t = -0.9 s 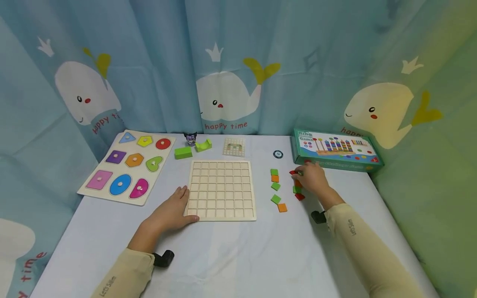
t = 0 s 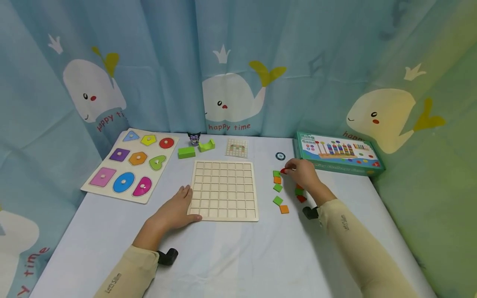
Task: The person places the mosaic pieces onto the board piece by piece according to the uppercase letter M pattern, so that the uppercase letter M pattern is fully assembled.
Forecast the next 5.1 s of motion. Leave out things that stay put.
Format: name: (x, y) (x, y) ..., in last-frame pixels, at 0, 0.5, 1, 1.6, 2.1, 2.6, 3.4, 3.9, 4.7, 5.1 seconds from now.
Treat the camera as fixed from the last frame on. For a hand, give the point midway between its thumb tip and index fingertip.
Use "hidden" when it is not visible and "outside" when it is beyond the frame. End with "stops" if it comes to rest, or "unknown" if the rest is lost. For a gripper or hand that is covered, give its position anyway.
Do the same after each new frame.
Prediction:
red quarter-circle mosaic piece: (283, 171) (265, 169) (245, 169) (223, 174) (212, 178) (206, 179) stops
right hand: (294, 170) (276, 167) (256, 168) (234, 172) (222, 175) (216, 177) (227, 174) (255, 169) (286, 172) (297, 174)

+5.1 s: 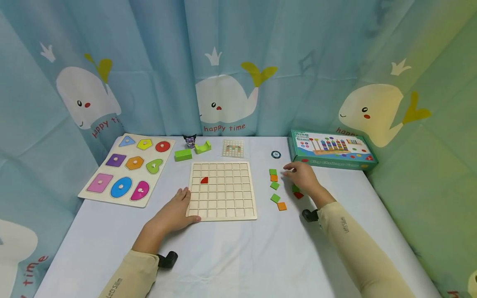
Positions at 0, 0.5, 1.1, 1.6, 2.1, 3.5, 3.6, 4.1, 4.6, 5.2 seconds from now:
green square mosaic piece: hidden hidden (300, 174) (299, 173) (291, 172) (251, 168) (249, 168) (235, 169) (224, 173) (214, 178)
right hand: (293, 171) (301, 174) (307, 174) (307, 174) (301, 171) (260, 167) (257, 167) (243, 168) (234, 171) (223, 176)

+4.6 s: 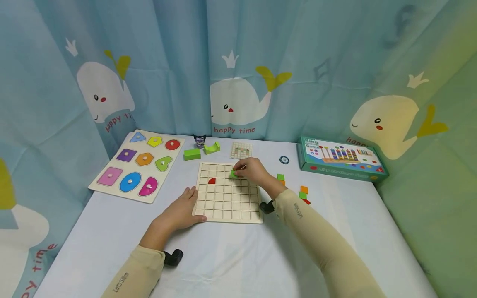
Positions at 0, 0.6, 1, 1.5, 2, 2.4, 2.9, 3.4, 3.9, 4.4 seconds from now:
green square mosaic piece: (233, 175) (222, 179) stops
right hand: (242, 173) (231, 177) (228, 179) (234, 176) (259, 174) (276, 176) (294, 180) (310, 186) (313, 189) (308, 183)

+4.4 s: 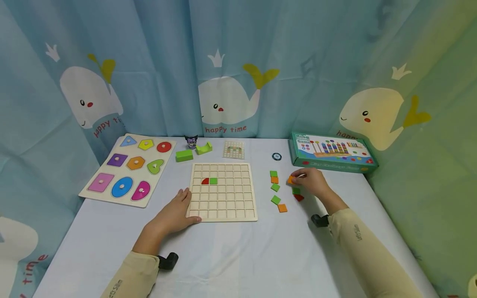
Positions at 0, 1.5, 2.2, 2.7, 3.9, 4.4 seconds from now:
orange square mosaic piece: (291, 180) (238, 176) (225, 178) stops
right hand: (301, 179) (247, 173) (233, 176) (230, 179) (260, 176) (279, 179)

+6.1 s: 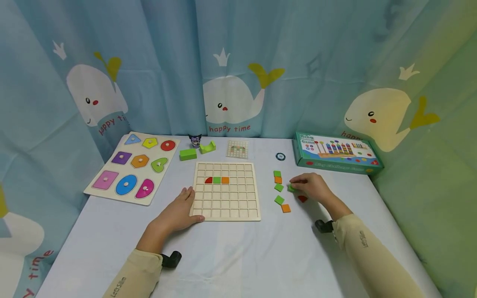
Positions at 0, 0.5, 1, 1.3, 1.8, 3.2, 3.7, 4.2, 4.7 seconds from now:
green square mosaic piece: (291, 188) (277, 180) (260, 177) (252, 177) (240, 178) (234, 180) stops
right hand: (300, 184) (286, 177) (270, 173) (261, 173) (249, 175) (260, 177) (277, 181) (294, 188) (307, 195)

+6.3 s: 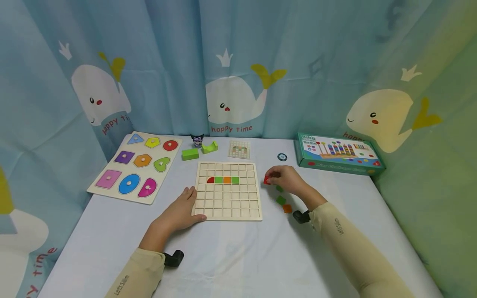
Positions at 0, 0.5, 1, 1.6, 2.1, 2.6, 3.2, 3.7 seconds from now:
red quarter-circle mosaic piece: (268, 180) (253, 178) (244, 179) stops
right hand: (276, 180) (262, 177) (252, 178) (253, 178) (265, 175) (280, 174) (287, 174) (288, 174)

